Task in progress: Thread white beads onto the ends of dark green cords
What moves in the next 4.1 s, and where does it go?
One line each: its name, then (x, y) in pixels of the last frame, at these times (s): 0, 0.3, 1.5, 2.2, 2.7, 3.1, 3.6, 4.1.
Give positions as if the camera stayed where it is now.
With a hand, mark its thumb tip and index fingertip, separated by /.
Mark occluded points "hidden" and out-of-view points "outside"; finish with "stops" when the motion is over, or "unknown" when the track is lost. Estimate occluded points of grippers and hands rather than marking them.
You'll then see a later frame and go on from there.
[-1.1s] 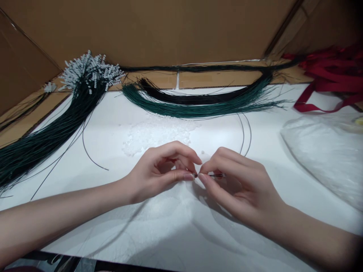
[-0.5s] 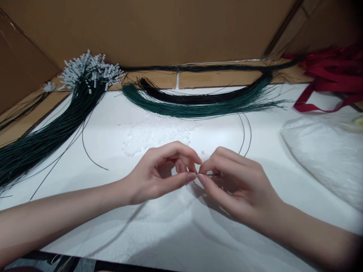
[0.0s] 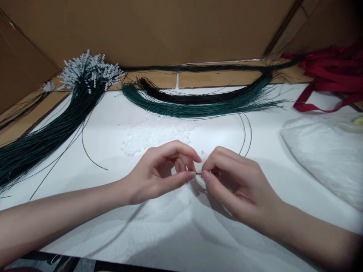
right hand: (208, 175)/(210, 185) (206, 176)/(208, 186) (209, 176)/(207, 181) (207, 178)/(204, 178) (211, 180)/(202, 179) (213, 180)/(202, 180) (213, 182)/(203, 183) (211, 180)/(201, 182)

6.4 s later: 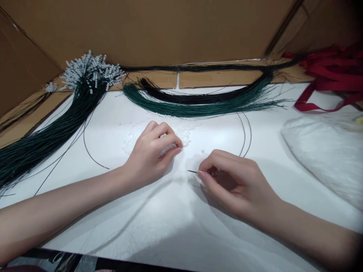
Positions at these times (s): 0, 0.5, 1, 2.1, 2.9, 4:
small white bead: hidden hidden (186, 161) (189, 165) (191, 168) (192, 166)
left hand: (177, 147)/(181, 148) (174, 155)/(187, 163) (185, 162)/(191, 159) (187, 161)/(193, 166) (188, 165)/(194, 168) (193, 165)/(197, 165)

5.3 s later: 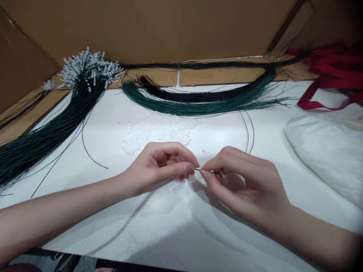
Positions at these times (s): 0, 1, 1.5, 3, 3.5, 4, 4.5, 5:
left hand: (195, 168)/(199, 169) (198, 171)/(200, 166) (197, 170)/(201, 165) (193, 167)/(200, 157) (194, 172)/(202, 164) (194, 170)/(200, 163) (194, 172)/(201, 163) (195, 174)/(203, 165)
right hand: (208, 174)/(207, 182) (207, 173)/(204, 182) (207, 174)/(203, 184) (206, 171)/(203, 178) (205, 174)/(203, 173) (213, 181)/(205, 177) (213, 180)/(204, 178) (204, 175)/(206, 183)

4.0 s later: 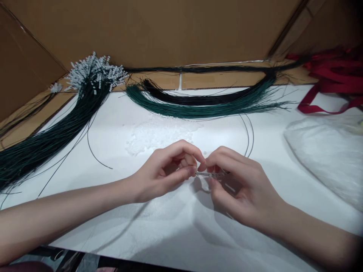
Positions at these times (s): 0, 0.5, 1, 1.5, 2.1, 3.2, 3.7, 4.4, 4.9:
left hand: (196, 171)/(202, 164) (196, 173)/(203, 164) (197, 175)/(204, 166) (178, 141)/(181, 142) (182, 149)/(180, 146) (197, 170)/(195, 165) (196, 171)/(197, 166) (195, 174)/(197, 164) (196, 175)/(198, 165)
right hand: (214, 182)/(207, 178) (215, 181)/(205, 179) (205, 176)/(208, 184) (207, 173)/(206, 180) (209, 174)/(208, 182) (211, 172)/(210, 181) (209, 173)/(210, 182) (209, 174)/(210, 184) (209, 176)/(210, 185)

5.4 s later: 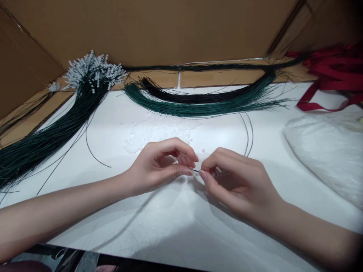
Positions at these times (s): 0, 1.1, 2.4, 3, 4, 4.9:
left hand: (194, 173)/(195, 163) (193, 176)/(197, 165) (194, 176)/(200, 167) (194, 178)/(200, 163) (192, 172)/(201, 156) (191, 177)/(203, 158)
right hand: (207, 173)/(207, 181) (206, 174)/(208, 184) (204, 174)/(205, 182) (209, 177)/(204, 178) (209, 177)/(207, 180) (210, 179)/(203, 175)

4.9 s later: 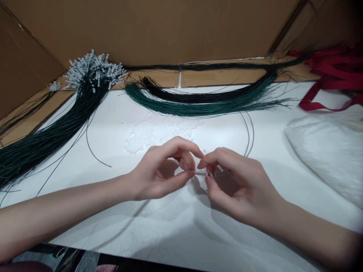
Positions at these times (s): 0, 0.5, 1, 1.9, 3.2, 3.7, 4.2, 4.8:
left hand: (192, 177)/(204, 158) (191, 176)/(202, 156) (192, 175)/(203, 155) (184, 144)/(185, 145) (193, 171)/(188, 164) (192, 172)/(189, 163) (194, 171)/(191, 164) (195, 175)/(193, 165)
right hand: (211, 179)/(204, 175) (223, 181)/(206, 175) (212, 178)/(204, 176) (206, 174)/(204, 182) stops

